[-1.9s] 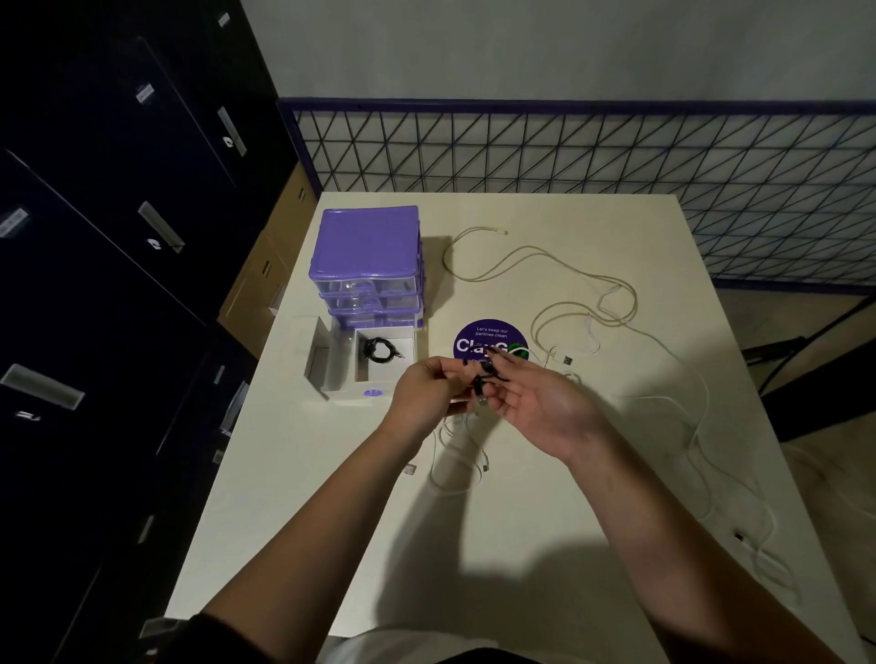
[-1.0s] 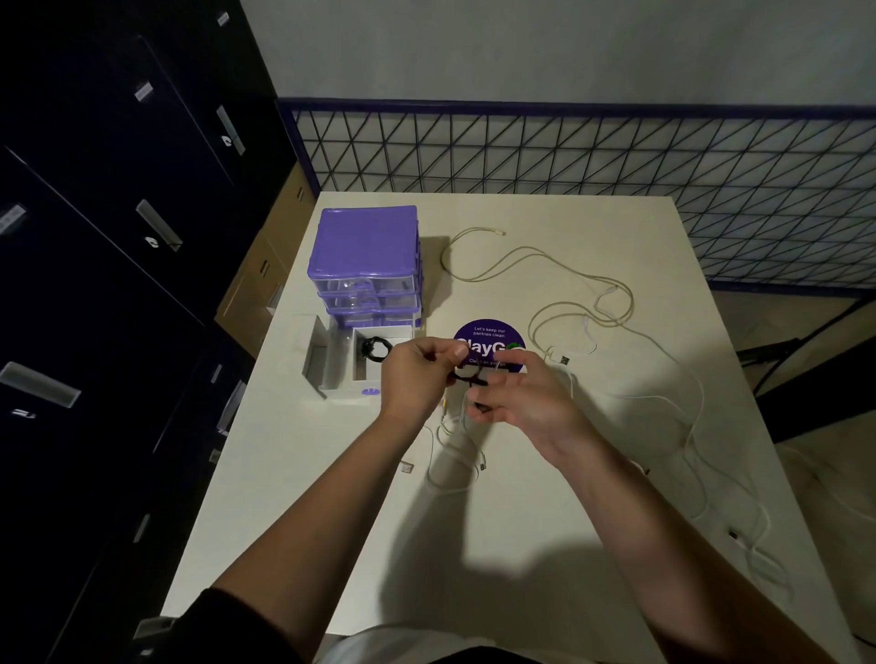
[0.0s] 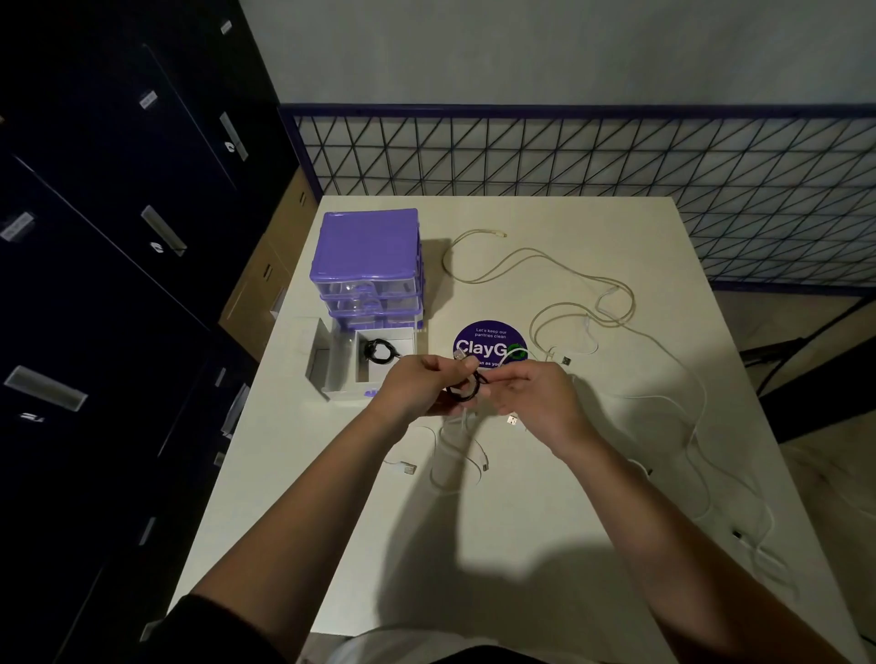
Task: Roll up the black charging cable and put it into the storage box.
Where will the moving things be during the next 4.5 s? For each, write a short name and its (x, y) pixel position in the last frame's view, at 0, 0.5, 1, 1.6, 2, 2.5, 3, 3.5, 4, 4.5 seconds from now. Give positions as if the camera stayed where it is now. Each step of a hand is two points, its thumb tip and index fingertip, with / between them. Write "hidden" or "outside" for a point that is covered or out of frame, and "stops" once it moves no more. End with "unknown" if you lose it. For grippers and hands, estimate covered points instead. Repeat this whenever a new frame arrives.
black charging cable: (467, 385) (464, 383) (465, 382) (454, 379) (415, 368) (378, 337) (366, 339) (364, 343) (367, 344) (364, 355)
left hand: (480, 361)/(471, 380) (471, 358)/(466, 371) (469, 356)/(466, 370) (455, 352)/(448, 370) (414, 359)/(415, 359) (377, 340)/(370, 344) (366, 387)/(360, 375) (349, 376)/(360, 375) stops
right hand: (487, 388)/(485, 375) (474, 391)/(469, 377) (470, 379)/(468, 368) (456, 394)/(468, 367) (437, 367)/(433, 364) (397, 337)/(400, 333) (388, 329)/(393, 331) (381, 346)/(395, 345) (382, 352)/(393, 344) (395, 350)/(401, 344)

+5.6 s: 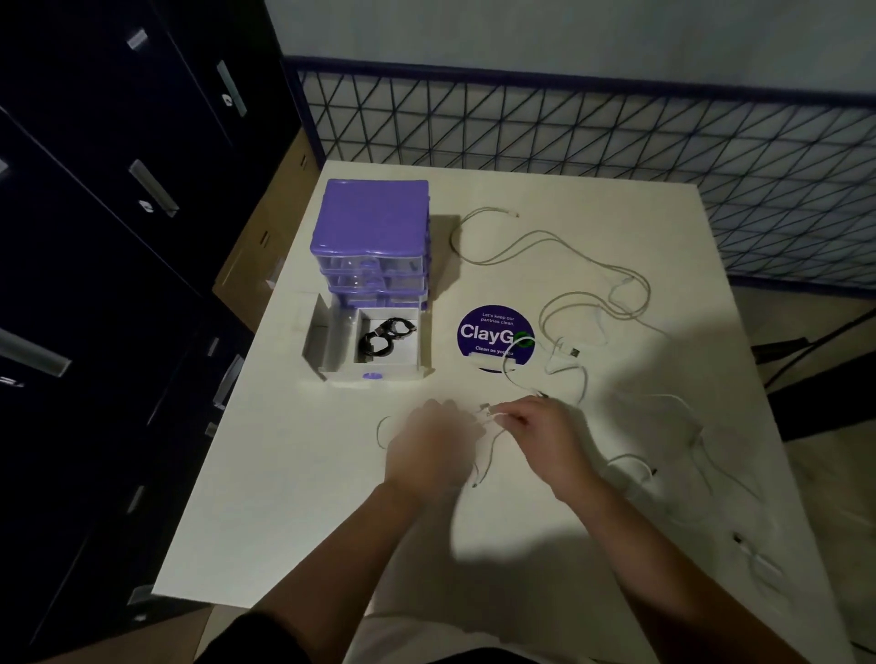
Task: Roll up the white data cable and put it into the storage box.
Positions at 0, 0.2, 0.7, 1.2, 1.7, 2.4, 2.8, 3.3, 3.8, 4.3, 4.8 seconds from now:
short white data cable: (494, 431) (515, 428) (479, 370) (463, 380) (478, 363) (472, 373) (475, 368) (473, 377) (482, 372) (476, 365) (474, 365)
left hand: (472, 427)/(457, 417) (469, 407)/(466, 410) (452, 362)/(465, 390) (455, 346)/(461, 339) (464, 363)/(464, 383) (466, 359)/(467, 370) (460, 358)/(483, 363) (463, 366)/(480, 364) (466, 361)/(472, 360) (471, 359)/(478, 354) (466, 349)/(473, 350)
right hand: (495, 420)/(488, 413) (520, 387)/(509, 382) (505, 367)/(503, 368) (474, 384)/(472, 389) (493, 365)/(488, 361) (473, 366)/(461, 369) (488, 367)/(485, 355) (479, 369)/(473, 369) (495, 362)/(492, 363) (486, 360)/(482, 367) (484, 361)/(479, 359)

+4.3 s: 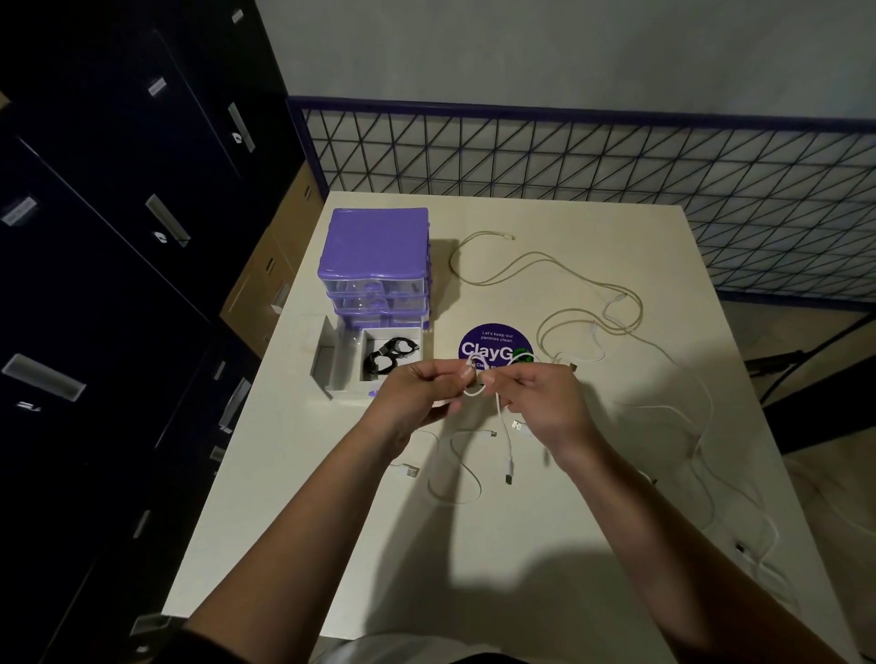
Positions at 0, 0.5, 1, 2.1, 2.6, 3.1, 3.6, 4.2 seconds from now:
short white data cable: (478, 379) (475, 380) (474, 378) (480, 386) (485, 380) (483, 376) (470, 364) (486, 363)
left hand: (472, 373)/(478, 368) (467, 364)/(474, 365) (467, 368)/(474, 366) (468, 378)/(475, 377) (472, 369)/(479, 369) (471, 362)/(475, 361) (443, 341)/(451, 344) (467, 357)/(472, 359)
right hand: (486, 374)/(483, 380) (484, 375)/(480, 373) (489, 372)/(484, 372) (506, 372)/(490, 378) (496, 379)/(489, 391) (477, 404)/(467, 384) (499, 409)/(493, 406) (504, 367)/(505, 354)

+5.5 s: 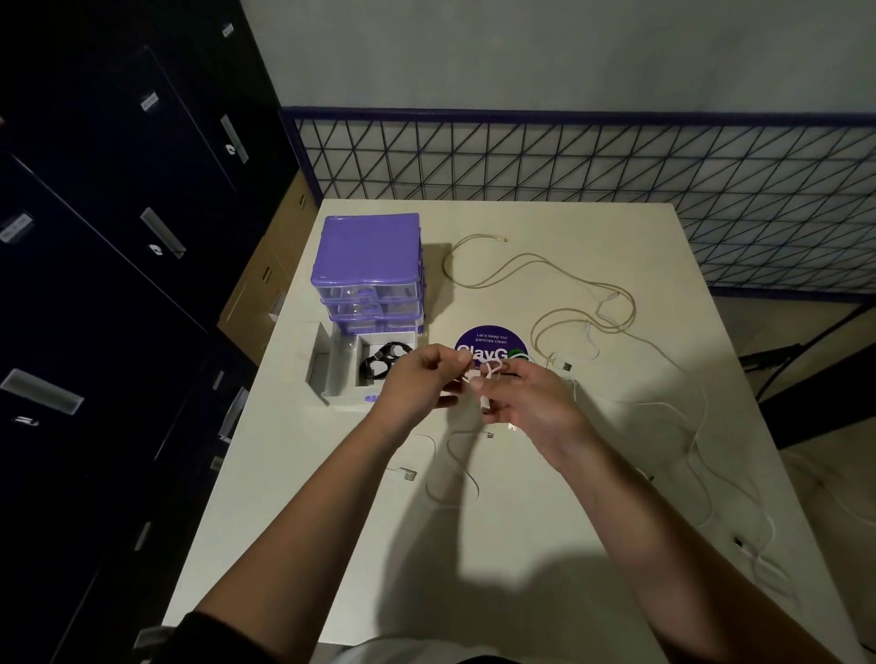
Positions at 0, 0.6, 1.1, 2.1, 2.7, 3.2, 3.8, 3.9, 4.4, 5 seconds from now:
short white data cable: (483, 372) (473, 364) (474, 373) (473, 383) (466, 395) (466, 393) (468, 388) (468, 387) (465, 383) (423, 373)
left hand: (468, 351)/(470, 366) (449, 342)/(454, 353) (479, 367)/(480, 375) (478, 361)/(477, 374) (470, 374)/(474, 376) (464, 371)/(468, 369) (470, 367)/(475, 365) (469, 367)/(475, 366) (457, 373)/(463, 370) (410, 369)/(419, 366)
right hand: (472, 381)/(475, 375) (486, 392)/(471, 377) (488, 374)/(480, 360) (482, 377)/(483, 368) (482, 385)/(478, 375) (475, 388)/(467, 379) (473, 386)/(475, 366) (470, 384)/(464, 368) (461, 394)/(469, 378) (429, 384)/(423, 362)

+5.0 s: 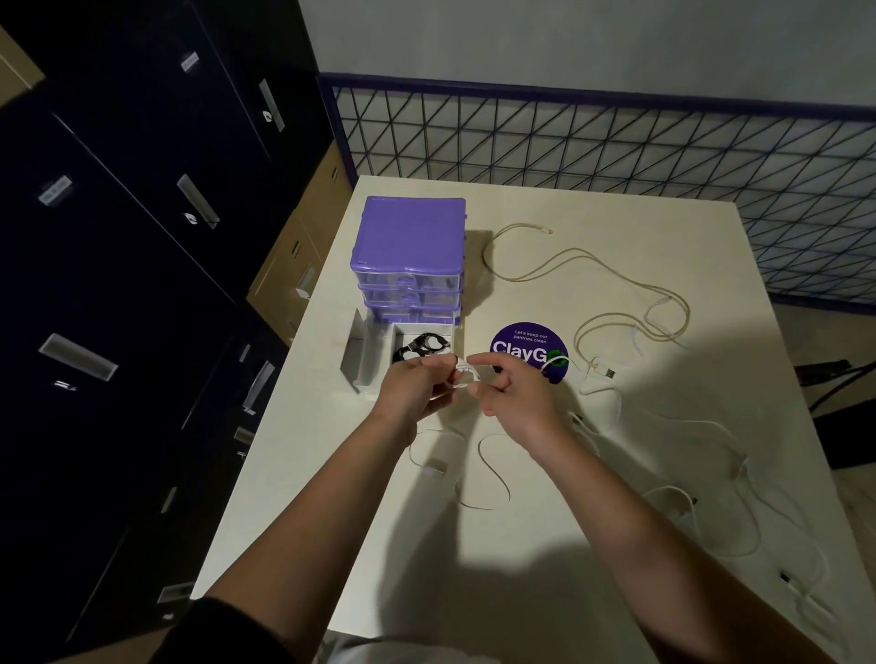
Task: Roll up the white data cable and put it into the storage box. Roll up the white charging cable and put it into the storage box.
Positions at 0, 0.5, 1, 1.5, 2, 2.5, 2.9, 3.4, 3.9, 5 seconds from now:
short white data cable: (464, 372) (437, 358) (424, 332) (435, 333) (427, 334) (419, 337) (423, 337) (433, 346) stops
flat white charging cable: (469, 470) (469, 470) (469, 470) (469, 470) (469, 470) (469, 470) (469, 470) (469, 470) (460, 477) (482, 398)
left hand: (451, 368)/(460, 365) (430, 351)/(434, 351) (412, 332)/(410, 325) (426, 325)/(418, 328) (405, 361)/(386, 343) (420, 368)/(385, 338) (416, 368)/(384, 339) (429, 414)/(428, 406) (424, 478)/(431, 471) (484, 383)/(499, 377)
right hand: (470, 385)/(466, 362) (451, 364)/(451, 355) (463, 336)/(457, 335) (472, 346)/(460, 341) (428, 345)/(428, 325) (421, 346)/(419, 328) (429, 343)/(427, 329) (490, 414)/(486, 417) (469, 507)/(473, 493) (494, 402)/(483, 409)

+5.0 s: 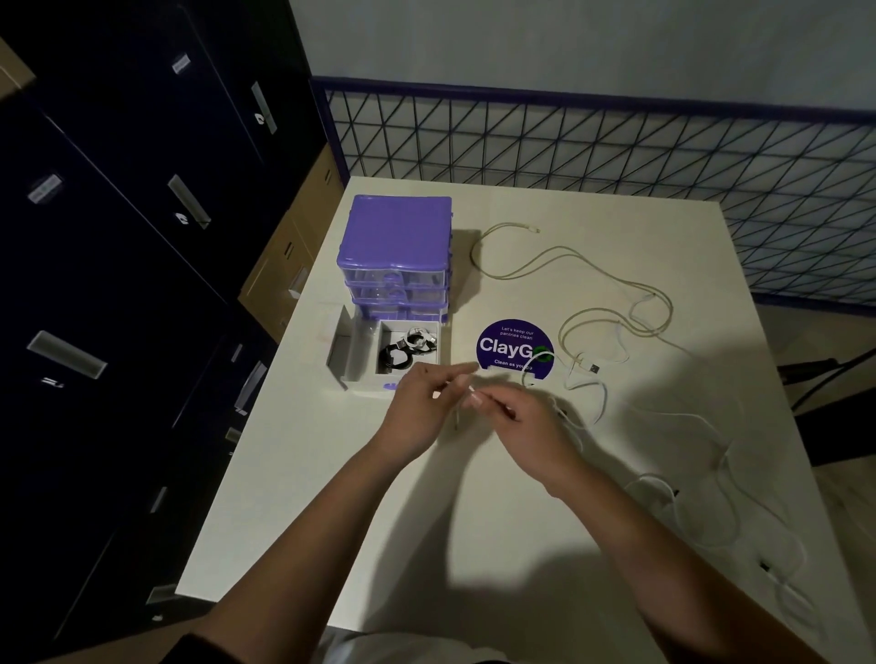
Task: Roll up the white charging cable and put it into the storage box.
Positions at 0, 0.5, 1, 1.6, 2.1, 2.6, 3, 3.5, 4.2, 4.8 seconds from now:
flat white charging cable: (465, 392) (487, 373) (467, 370) (487, 352) (471, 357) (460, 376) (478, 381) (476, 382) (480, 369) (489, 369)
left hand: (466, 375)/(481, 370) (472, 347)/(487, 365) (460, 341)/(468, 327) (475, 342)/(495, 366) (458, 332)/(481, 335) (448, 339)/(464, 344) (466, 379)/(475, 393) (467, 362)/(475, 389) (478, 351)/(480, 369) (473, 358)/(479, 366)
right hand: (475, 394)/(465, 401) (500, 367)/(494, 368) (475, 374)/(479, 385) (510, 339)/(505, 352) (484, 371)/(467, 361) (478, 388)/(468, 402) (478, 381)/(486, 390) (484, 373)/(467, 378) (486, 364)/(481, 376) (505, 360)/(499, 361)

